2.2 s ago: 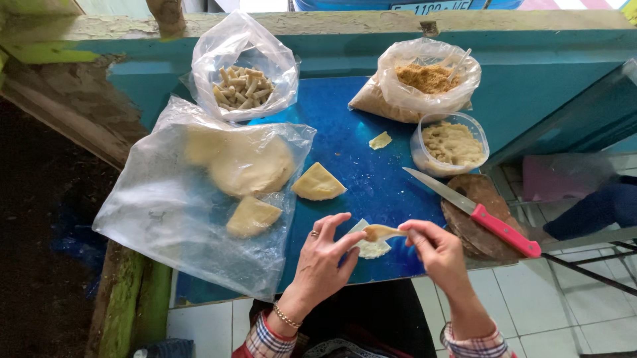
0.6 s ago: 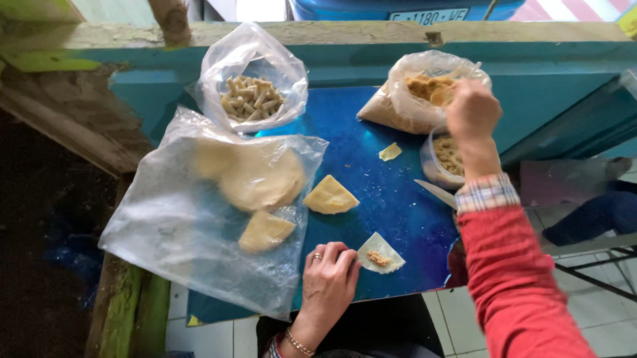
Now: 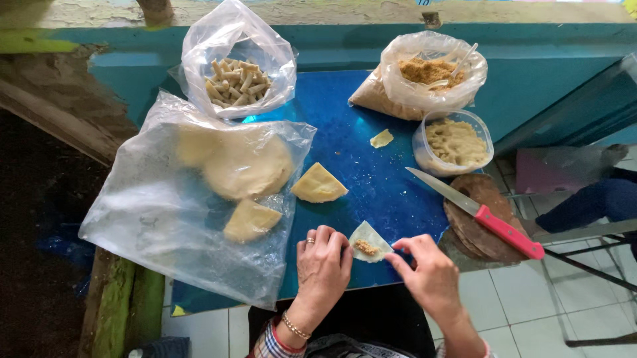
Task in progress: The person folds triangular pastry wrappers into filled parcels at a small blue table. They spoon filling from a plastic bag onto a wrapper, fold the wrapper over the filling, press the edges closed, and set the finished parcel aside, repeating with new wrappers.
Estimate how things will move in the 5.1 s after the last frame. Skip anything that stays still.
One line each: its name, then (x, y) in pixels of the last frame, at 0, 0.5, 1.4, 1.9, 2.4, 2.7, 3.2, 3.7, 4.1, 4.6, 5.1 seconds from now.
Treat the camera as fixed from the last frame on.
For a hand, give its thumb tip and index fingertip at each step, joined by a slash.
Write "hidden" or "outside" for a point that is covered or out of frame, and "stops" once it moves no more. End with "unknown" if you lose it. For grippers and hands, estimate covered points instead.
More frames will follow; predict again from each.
triangular pastry wrapper: (368, 245) (368, 245) (370, 247) (371, 245) (368, 244) (366, 238) (366, 237) (367, 233) (367, 233) (368, 229) (368, 216)
left hand: (351, 249)/(345, 248) (358, 254)/(354, 244) (360, 262)/(360, 250) (357, 261)/(358, 251) (353, 261)/(361, 253) (360, 248)/(360, 248) (360, 241)/(357, 242) (367, 245)/(362, 246) (367, 235)/(357, 236) (368, 232)/(363, 222) (342, 223)/(344, 216)
right hand: (386, 254)/(394, 246) (391, 254)/(396, 250) (388, 258)/(396, 245) (384, 254)/(391, 249) (370, 268)/(374, 248) (372, 256)/(370, 245) (379, 256)/(371, 247) (377, 243)/(379, 240) (378, 245)/(380, 239) (378, 237)/(378, 228) (370, 225)/(372, 213)

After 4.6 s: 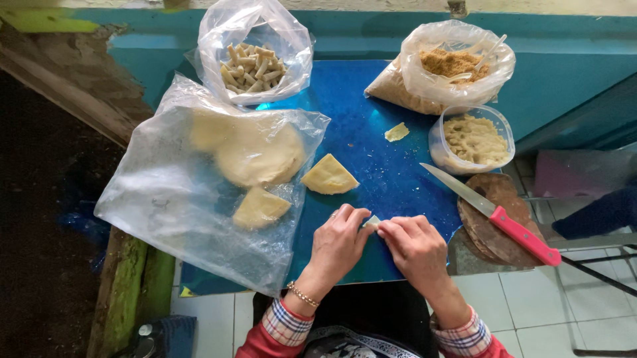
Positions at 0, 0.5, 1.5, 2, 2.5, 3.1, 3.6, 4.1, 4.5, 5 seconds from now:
triangular pastry wrapper: (373, 224) (368, 210) hidden hidden hidden hidden hidden hidden hidden hidden
triangular pastry wrapper: hidden hidden (320, 173) (340, 157) (372, 226) (371, 232) (370, 231) stops
left hand: (371, 227)/(367, 217) (346, 217)/(348, 210) (320, 220)/(322, 204) (337, 221)/(335, 187) (349, 245)/(356, 229) (353, 260)/(354, 249) (355, 261)/(353, 253) (354, 261)/(352, 253) stops
right hand: (381, 232)/(382, 224) (374, 221)/(377, 208) (328, 185)/(328, 179) (351, 148)/(345, 151) (385, 257)/(369, 233) (474, 170)/(472, 162) (394, 218)/(371, 201) (390, 229)/(368, 213) (366, 254)/(365, 220) (459, 85)/(462, 76)

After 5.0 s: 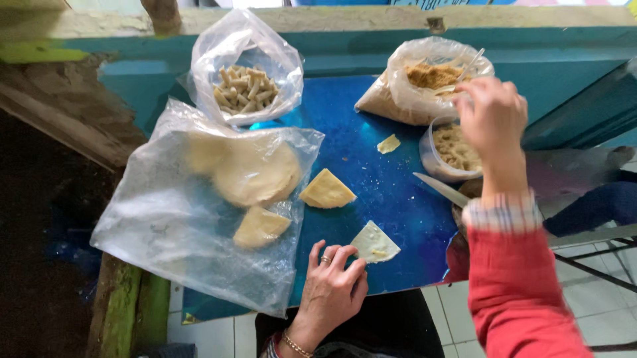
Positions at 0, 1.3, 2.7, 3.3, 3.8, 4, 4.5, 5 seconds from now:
small plastic spoon: (445, 89) (467, 81) (393, 240) (452, 139) hidden hidden hidden hidden
left hand: (363, 274)/(361, 267) (364, 275)/(363, 268) (374, 269)/(385, 249) (360, 265)/(366, 250) (356, 257)/(350, 251) (360, 254)/(351, 254) (369, 258)/(364, 257) (377, 266)/(374, 257)
right hand: (455, 100)/(457, 91) (490, 78)/(483, 78) (423, 239)/(415, 235) (489, 150)/(479, 146) (442, 84)/(451, 65) (406, 226)/(407, 224) (400, 261)/(406, 247) (389, 262)/(395, 250)

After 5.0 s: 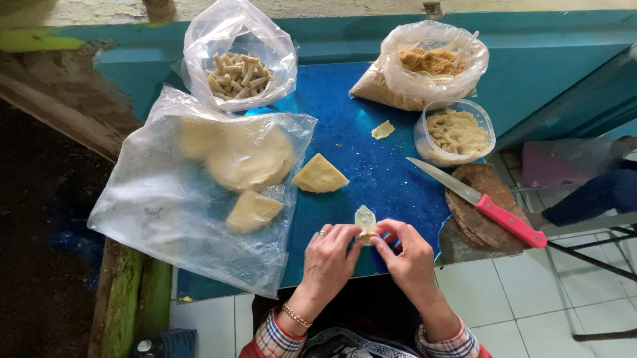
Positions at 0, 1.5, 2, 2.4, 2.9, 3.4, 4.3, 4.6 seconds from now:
triangular pastry wrapper: (365, 226) (366, 215) (369, 214) (361, 203) (320, 112) hidden hidden hidden
left hand: (361, 242)/(358, 232) (365, 225)/(361, 226) (366, 221)/(362, 219) (357, 205)/(356, 196) (333, 206)/(337, 200) (322, 202)/(325, 193) (313, 199)/(313, 183) (325, 209)/(316, 180)
right hand: (374, 238)/(380, 227) (373, 225)/(374, 218) (375, 221)/(376, 215) (370, 222)/(369, 198) (330, 117)/(331, 111) (324, 185)/(324, 176) (324, 176)/(326, 174) (333, 163)/(330, 163)

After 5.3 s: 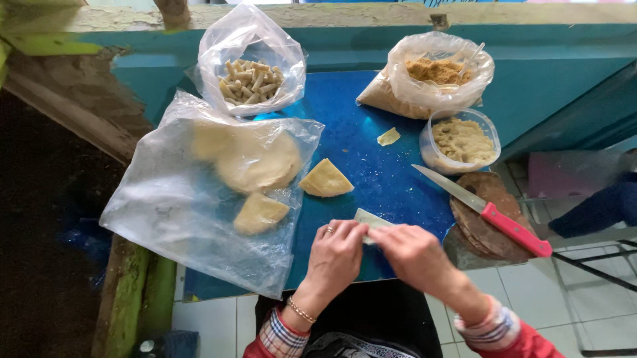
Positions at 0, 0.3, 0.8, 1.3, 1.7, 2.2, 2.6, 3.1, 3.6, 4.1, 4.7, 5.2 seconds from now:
small plastic spoon: hidden hidden hidden hidden (446, 86) (439, 75) (424, 70) (447, 59) (444, 68) (371, 218) (373, 225) (374, 226)
left hand: (360, 239)/(364, 228) (352, 242)/(356, 234) (347, 234)/(347, 228) (347, 303)/(359, 301) (298, 282)/(302, 276) (279, 294)/(285, 289) (274, 312)/(283, 305) (266, 317)/(279, 308) (265, 315)/(271, 301) (347, 226)/(345, 206) (350, 235)/(349, 221) (344, 232)/(341, 223)
right hand: (386, 246)/(373, 230) (447, 165)/(452, 153) (391, 215)/(367, 205) (397, 214)/(378, 203) (471, 74)/(469, 67) (452, 61)/(446, 57) (434, 59)/(428, 62) (467, 52)/(458, 54) (470, 72)/(461, 71) (393, 216)/(388, 210) (403, 233)/(388, 219) (405, 236)/(390, 223)

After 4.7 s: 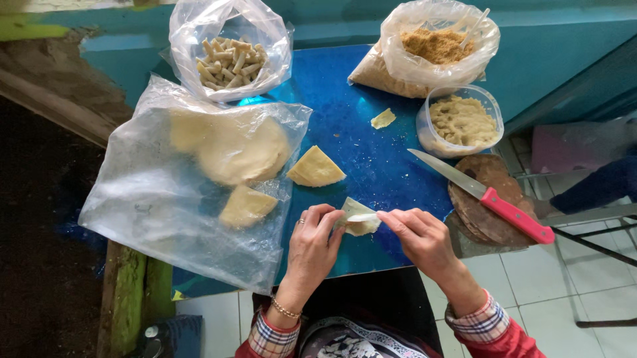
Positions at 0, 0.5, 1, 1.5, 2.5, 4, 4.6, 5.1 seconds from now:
small plastic spoon: (364, 218) (365, 219) (421, 98) (411, 40) stops
triangular pastry wrapper: (358, 219) (354, 215) (354, 215) (354, 215) (356, 214) (352, 204) (345, 195) (307, 98)
left hand: (341, 228)/(339, 213) (335, 225)/(332, 216) (336, 227)/(327, 221) (337, 223)/(327, 219) (354, 234)/(355, 225) (350, 207)/(344, 210) (330, 201)/(332, 188) (322, 204)/(326, 195)
right hand: (397, 225)/(381, 211) (399, 228)/(382, 215) (461, 113)/(451, 108) (452, 57)/(442, 39) (367, 236)/(365, 216) (357, 215)/(359, 210) (346, 219)/(350, 184) (318, 101)/(316, 95)

